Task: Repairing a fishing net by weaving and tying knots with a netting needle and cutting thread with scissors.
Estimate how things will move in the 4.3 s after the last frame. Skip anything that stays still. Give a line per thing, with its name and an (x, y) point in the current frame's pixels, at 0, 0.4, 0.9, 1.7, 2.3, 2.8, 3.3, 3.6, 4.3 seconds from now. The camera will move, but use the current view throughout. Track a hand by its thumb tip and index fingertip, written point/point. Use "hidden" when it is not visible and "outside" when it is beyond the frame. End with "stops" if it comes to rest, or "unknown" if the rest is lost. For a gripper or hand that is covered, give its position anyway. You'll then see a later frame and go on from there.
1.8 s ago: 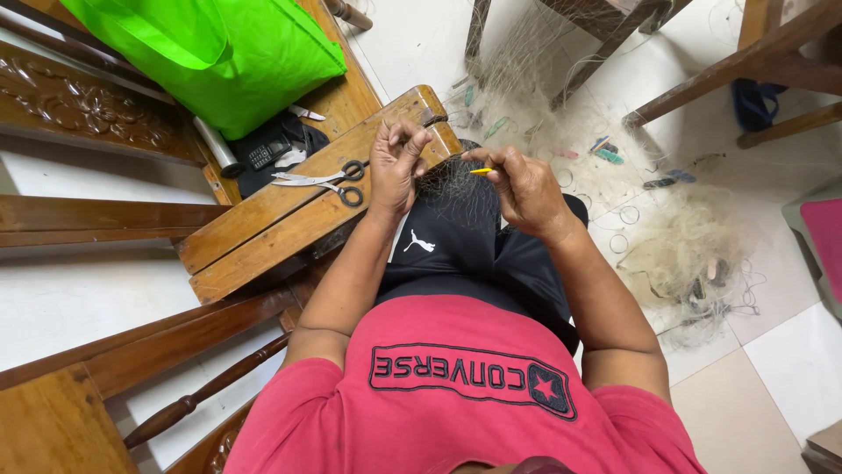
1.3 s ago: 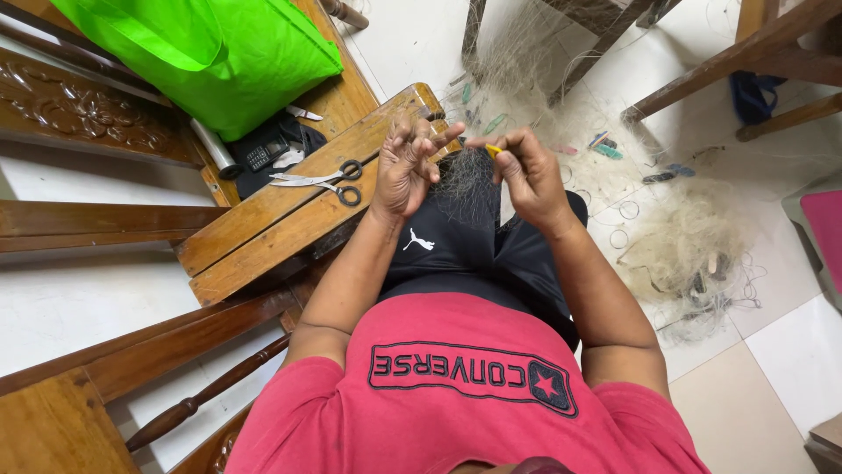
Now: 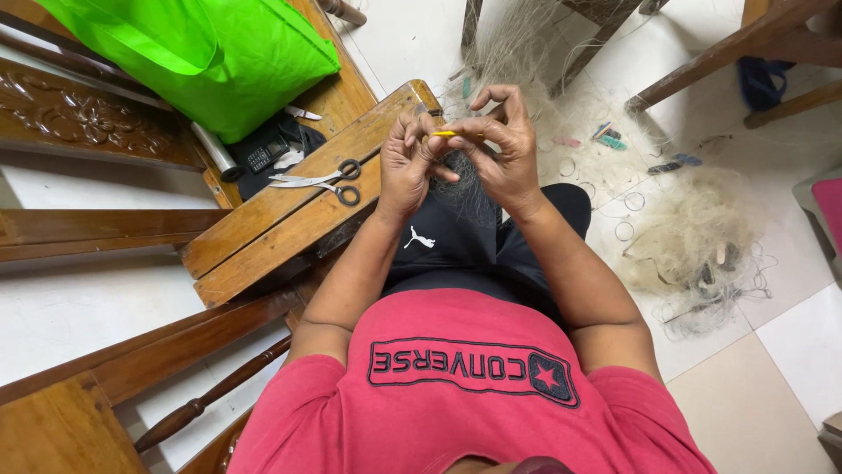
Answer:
yellow netting needle: (451, 133) (574, 152) (483, 205) (534, 147) (542, 125) (656, 135) (528, 120) (528, 104) (645, 218)
translucent fishing net: (460, 187) (473, 181) (478, 162) (477, 184) (482, 181) (474, 183) stops
left hand: (438, 137)/(414, 142) (442, 137)/(420, 157) (436, 139)/(419, 155) (422, 135)/(411, 146) (439, 142)/(421, 144) (444, 121)/(443, 123) (434, 114)/(428, 115) (441, 116)/(436, 118) (446, 125)/(442, 124)
right hand: (448, 136)/(450, 125) (569, 162)/(569, 152) (462, 183)/(453, 176) (496, 133)/(485, 127) (501, 108)/(490, 111) (611, 134)/(616, 131) (505, 119)/(478, 125) (500, 96)/(480, 101) (677, 186)/(626, 199)

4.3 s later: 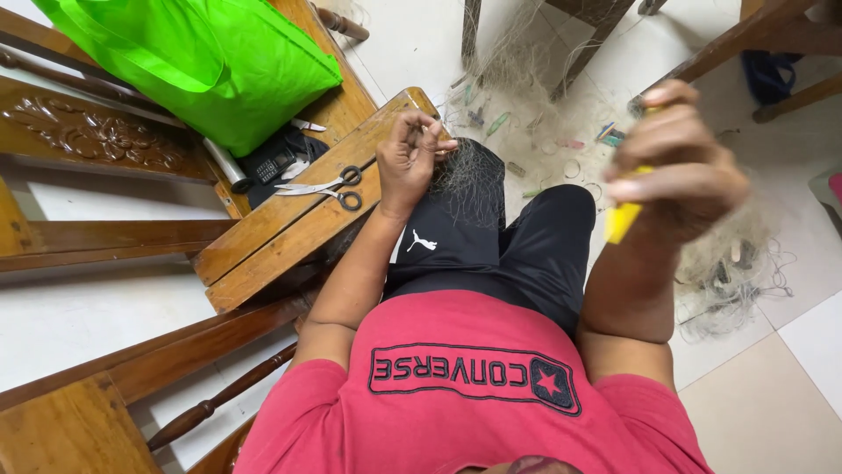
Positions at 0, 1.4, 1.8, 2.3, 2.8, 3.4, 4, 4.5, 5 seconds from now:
yellow netting needle: (626, 211) (499, 178) (512, 198) (468, 267) (461, 171) (463, 166) (456, 132) (572, 128) (633, 142)
translucent fishing net: (467, 182) (464, 190) (467, 190) (471, 188) (454, 204) (456, 191) (455, 184) (467, 185) (460, 182)
left hand: (439, 130)/(436, 130) (430, 128)/(428, 125) (424, 132)/(424, 129) (434, 153)/(432, 146) (426, 146)/(427, 140) (427, 137)/(437, 132) (443, 150)/(446, 145) (423, 146)/(427, 140) (417, 142)/(409, 138)
right hand: (653, 178)/(608, 194) (494, 177)/(496, 175) (493, 207)/(500, 174) (457, 268)/(446, 268) (476, 173)/(464, 168) (478, 166)/(483, 165) (460, 135)/(457, 131) (545, 134)/(554, 116) (585, 140)/(574, 145)

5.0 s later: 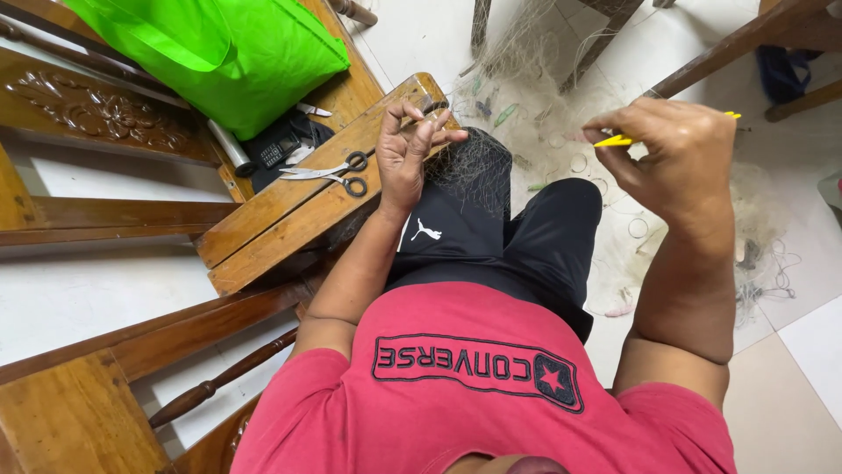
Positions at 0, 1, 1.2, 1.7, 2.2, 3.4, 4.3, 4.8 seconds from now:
yellow netting needle: (651, 130) (649, 131) (659, 182) (578, 111) (650, 114) (508, 118) (546, 178) (473, 255)
left hand: (429, 126)/(420, 122) (448, 124)/(445, 116) (474, 138)/(464, 120) (442, 120)/(443, 118) (447, 123)/(447, 115) (447, 121)/(446, 114) (445, 123)/(449, 113) (452, 129)/(451, 114)
right hand: (602, 128)/(590, 132) (685, 134)/(623, 83) (695, 188)/(614, 131) (557, 95)/(536, 89) (615, 119)/(585, 100) (480, 108)/(482, 106) (531, 180)/(535, 159) (459, 250)/(449, 246)

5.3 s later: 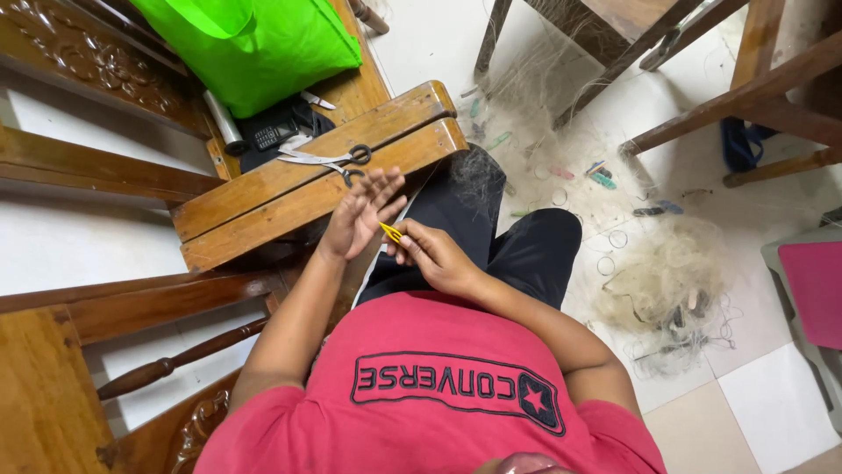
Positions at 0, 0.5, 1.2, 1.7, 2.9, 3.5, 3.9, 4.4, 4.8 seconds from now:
yellow netting needle: (393, 234) (367, 240) (297, 227) (276, 231) (254, 239) (256, 240) (259, 239) (260, 239) (252, 237)
black-handled scissors: (331, 162) (331, 162) (321, 159) (350, 186) (449, 147) (442, 103) (441, 101) (439, 99) (421, 131)
left hand: (364, 199)/(381, 171) (358, 216)/(384, 217) (287, 203)/(312, 206) (261, 203)/(286, 207) (235, 212)/(261, 217) (238, 215)/(263, 221) (241, 214)/(265, 220) (241, 214)/(266, 219) (232, 214)/(257, 217)
right hand: (402, 237)/(385, 241) (356, 224)/(349, 222) (352, 179)/(350, 159) (370, 203)/(380, 188) (476, 178)/(464, 179) (467, 130)/(467, 136) (464, 129)/(467, 133) (460, 127)/(467, 130) (429, 153)/(434, 148)

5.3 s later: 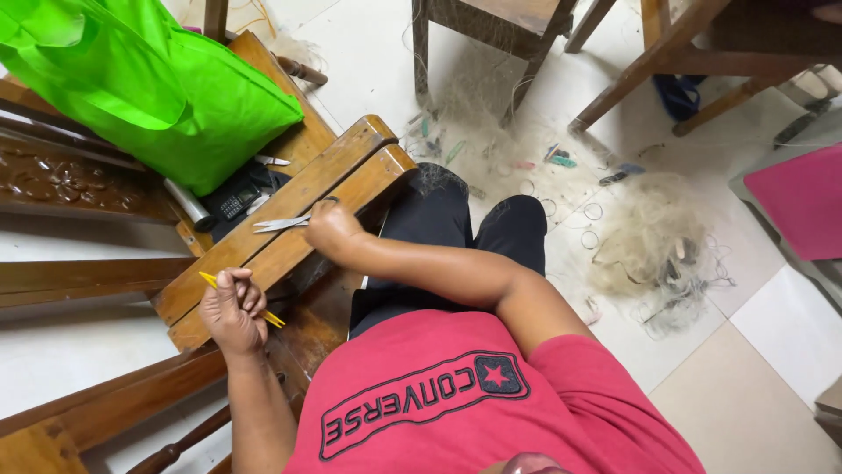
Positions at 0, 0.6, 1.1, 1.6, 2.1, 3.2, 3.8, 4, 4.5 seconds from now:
yellow netting needle: (242, 299) (363, 226) (496, 147) outside outside outside (532, 9) stops
black-handled scissors: (299, 221) (283, 201) stops
translucent fishing net: (467, 145) (467, 145) (467, 145) (467, 145) outside outside outside outside outside
left hand: (222, 275)/(248, 274) (360, 230)/(375, 258) (469, 178)/(464, 206) (419, 121)/(429, 146) outside/(443, 6) outside outside outside outside
right hand: (313, 223)/(322, 221) (369, 227)/(350, 222) (550, 104)/(530, 116) outside outside outside (478, 12)/outside stops

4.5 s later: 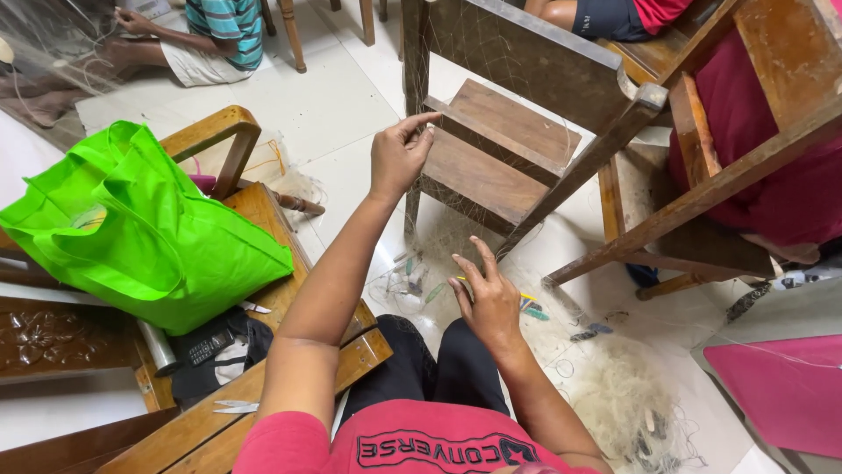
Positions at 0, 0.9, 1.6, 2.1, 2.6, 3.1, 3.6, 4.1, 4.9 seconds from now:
left hand: (431, 135)/(440, 118) (426, 135)/(451, 101) (428, 131)/(444, 98) (428, 133)/(444, 107) (427, 134)/(440, 108) (421, 125)/(431, 109) (408, 130)/(428, 124) (413, 132)/(434, 130) (423, 141)/(455, 140)

